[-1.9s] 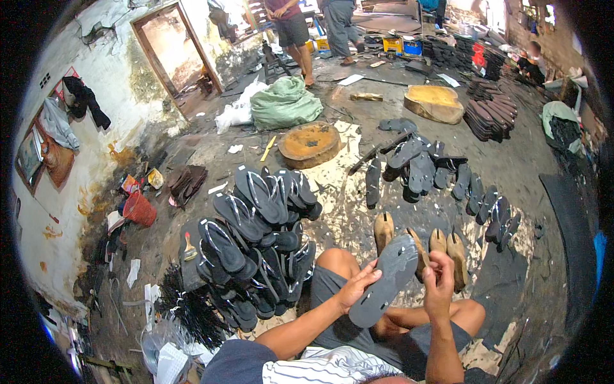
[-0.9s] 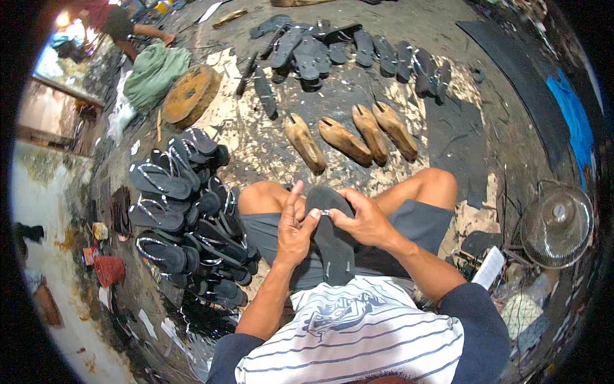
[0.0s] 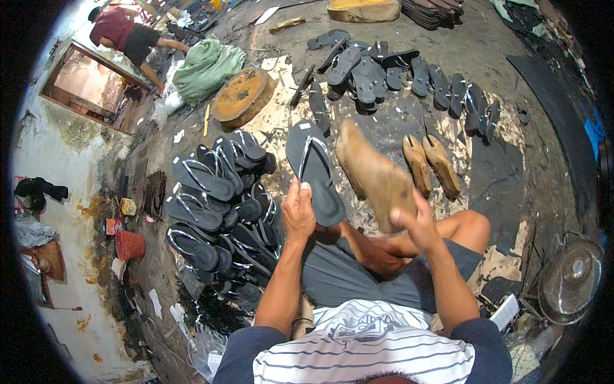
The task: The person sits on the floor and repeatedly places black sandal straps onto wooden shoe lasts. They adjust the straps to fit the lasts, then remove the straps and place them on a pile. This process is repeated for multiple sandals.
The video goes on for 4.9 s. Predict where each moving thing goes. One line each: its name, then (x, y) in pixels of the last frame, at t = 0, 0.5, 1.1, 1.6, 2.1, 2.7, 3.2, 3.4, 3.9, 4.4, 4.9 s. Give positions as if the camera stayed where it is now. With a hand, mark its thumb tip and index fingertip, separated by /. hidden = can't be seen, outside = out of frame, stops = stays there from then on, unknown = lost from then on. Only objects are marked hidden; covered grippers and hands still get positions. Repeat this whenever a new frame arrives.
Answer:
black flip-flop with silver straps: (315, 173) (312, 193) (334, 189) (362, 259) (348, 267) (362, 182) (346, 173) (349, 169) (283, 188) (205, 177) hidden
wooden shoe last: (376, 178) (336, 201) (330, 196) (343, 272) (330, 279) hidden hidden hidden (312, 188) (371, 165) (384, 169)
left hand: (305, 185)/(300, 180) (249, 185)/(268, 155) (358, 212)/(304, 176) (335, 291)/(318, 246) (309, 301)/(306, 257) (343, 224)/(337, 183) (364, 234)/(335, 188) (359, 230)/(331, 186) (269, 199)/(292, 178) (202, 172)/(191, 163) (293, 205)/(290, 197)
right hand: (394, 213)/(393, 184) (351, 257)/(371, 213) (338, 248)/(352, 215) (380, 250)/(366, 241) (371, 283)/(372, 307) (375, 244)/(384, 200) (366, 230)/(376, 193) (380, 220)/(372, 190) (324, 228)/(333, 194) (379, 176)/(387, 165) (473, 132)/(483, 133)

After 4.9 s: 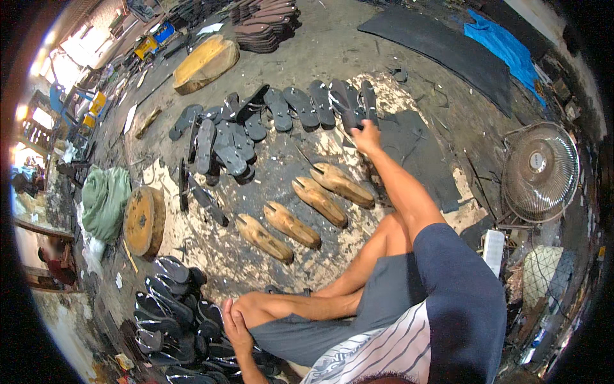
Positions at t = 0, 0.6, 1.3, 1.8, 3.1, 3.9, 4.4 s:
black flip-flop with silver straps: (368, 104) (322, 128) (274, 297) (317, 333) (274, 291) (229, 295) (237, 339)
wooden shoe last: (319, 201) (319, 201) (319, 201) (319, 201) (313, 202) (267, 294) (253, 328)
left hand: (235, 312)/(229, 303) (235, 306)/(233, 300) (251, 285)/(235, 271) (314, 331)/(304, 320) (285, 308)/(270, 291) (264, 315)/(240, 302) (172, 341)/(166, 311)
right hand: (352, 128)/(363, 122) (332, 160)/(330, 147) (318, 322)/(295, 314) (311, 322)/(296, 300) (306, 195)/(310, 186) (297, 330)/(291, 295) (298, 355)/(290, 333)

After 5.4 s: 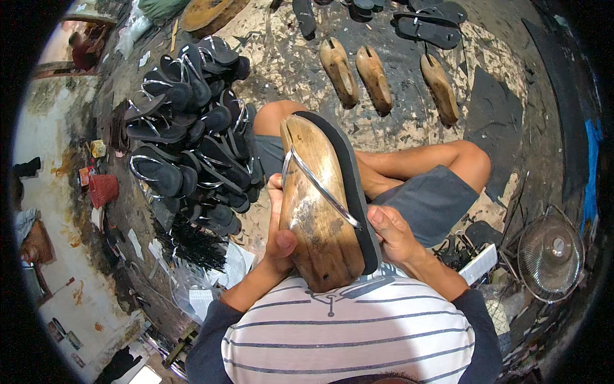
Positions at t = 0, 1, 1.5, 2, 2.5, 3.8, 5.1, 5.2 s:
black flip-flop with silver straps: (347, 192) (327, 189) (327, 175) (342, 113) (340, 76) (149, 160) stops
black flip-flop with silver straps: (425, 19) (425, 19) (425, 19) (425, 19) (425, 19) hidden (417, 62) (347, 83)
black flip-flop with silver straps: (429, 33) (429, 33) (429, 33) (429, 33) (429, 33) (429, 33) (432, 50) (375, 72)
wooden shoe last: (319, 206) (353, 208) (349, 201) (307, 136) hidden (388, 78) (416, 84) (418, 85)
left hand: (287, 223)/(293, 180) (306, 207)/(344, 207) (308, 214)/(311, 197) (272, 181)/(285, 83) (347, 137)/(329, 90) (124, 162)/(116, 162) (317, 100)/(306, 74) (345, 100)/(325, 74)
right hand: (373, 211)/(367, 236) (385, 129)/(343, 126) (371, 118)/(342, 126) (383, 177)/(328, 168) (373, 147)/(371, 98) (395, 90)/(400, 79) (428, 92)/(421, 89) (382, 128)/(376, 117)

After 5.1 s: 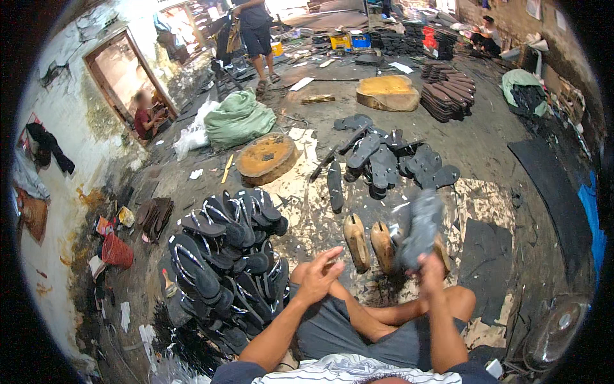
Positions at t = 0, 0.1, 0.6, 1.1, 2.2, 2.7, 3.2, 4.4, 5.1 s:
black flip-flop with silver straps: (414, 235) (363, 255) (343, 250) (376, 280) (360, 320) (349, 272) (328, 251) (341, 269) (357, 314)
black flip-flop with silver straps: (424, 226) (383, 247) (372, 236) (428, 207) stops
wooden shoe last: (413, 252) (415, 252) (415, 252) (415, 252) (415, 252) (413, 247) (400, 252) (334, 287) (336, 328)
left hand: (341, 267)/(335, 247) (360, 268)/(348, 247) (343, 278)/(337, 255) (362, 311)/(358, 282) (360, 302)/(347, 278) (347, 289)/(343, 266) (322, 262)/(315, 248) (345, 297)/(306, 260) (346, 354)/(310, 293)
right hand: (422, 256)/(418, 255) (386, 287)/(382, 279) (386, 279)/(384, 272) (391, 256)/(387, 252) (368, 302)/(363, 293) (421, 240)/(429, 228) (408, 277)/(405, 258) (349, 336)/(358, 300) (387, 337)/(371, 339)

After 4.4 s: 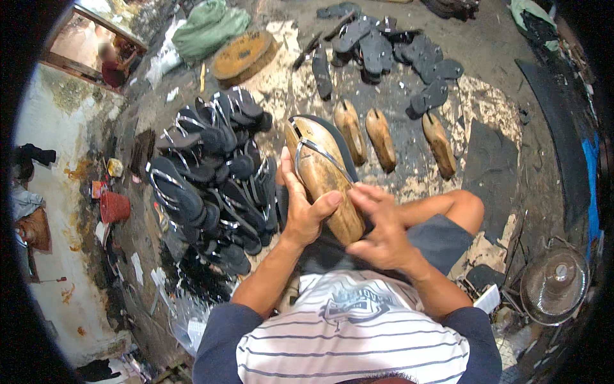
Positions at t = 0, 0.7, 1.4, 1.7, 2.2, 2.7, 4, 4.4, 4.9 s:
black flip-flop with silver straps: (331, 158) (354, 217) (328, 227) (324, 230) (344, 186) (343, 150) (248, 165) hidden hidden
black flip-flop with silver straps: (429, 98) (429, 98) (429, 98) (429, 98) (429, 98) (429, 98) (429, 98) (429, 98) (382, 89)
wooden shoe last: (324, 182) (331, 235) (350, 243) (344, 246) (315, 202) hidden (343, 174) (416, 139) (416, 139)
left hand: (337, 194)/(289, 152) (342, 275)/(296, 192) (318, 257)/(339, 248) (316, 265)/(332, 263) (304, 237)/(293, 162) (327, 198)/(335, 167) (221, 155)/(248, 145) (234, 211)/(225, 196) (303, 151)/(301, 138)
right hand: (347, 245)/(355, 198) (391, 246)/(373, 247) (371, 172)/(340, 179) (359, 174)/(339, 185) (371, 198)/(344, 194) (361, 213)/(365, 170) (360, 196)/(362, 182) (408, 111)/(409, 123) (373, 126)/(366, 133)

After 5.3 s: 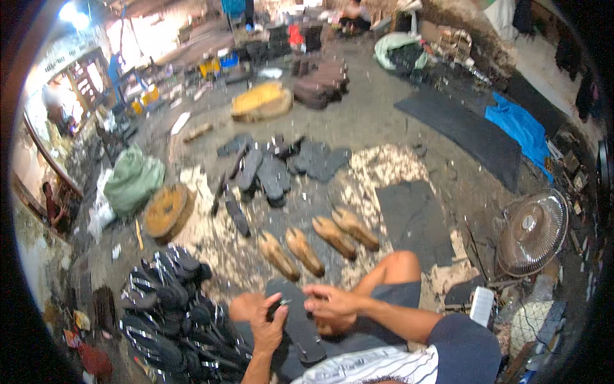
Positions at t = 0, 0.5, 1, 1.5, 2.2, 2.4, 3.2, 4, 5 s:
black flip-flop with silver straps: (296, 322) (305, 331) (266, 284) (234, 258) (245, 297) (256, 297) (280, 316) (287, 335) (273, 274)
wooden shoe last: (304, 251) (304, 251) (304, 251) (282, 291) (264, 295) (267, 307) (301, 334) (316, 340) hidden
left hand: (285, 308)/(278, 298) (292, 321)/(272, 301) (272, 299)/(269, 289) (245, 285)/(235, 278) (216, 284)/(216, 266) (276, 311)/(247, 304) (331, 367)/(278, 331) (296, 367)/(310, 366) (273, 308)/(266, 281)
right hand: (307, 306)/(301, 301) (304, 319)/(298, 309) (312, 259)/(321, 245) (304, 313)/(303, 288) (288, 326)/(289, 294) (301, 345)/(289, 309) (325, 295)/(307, 306) (320, 285)/(298, 292) (311, 314)/(305, 274)

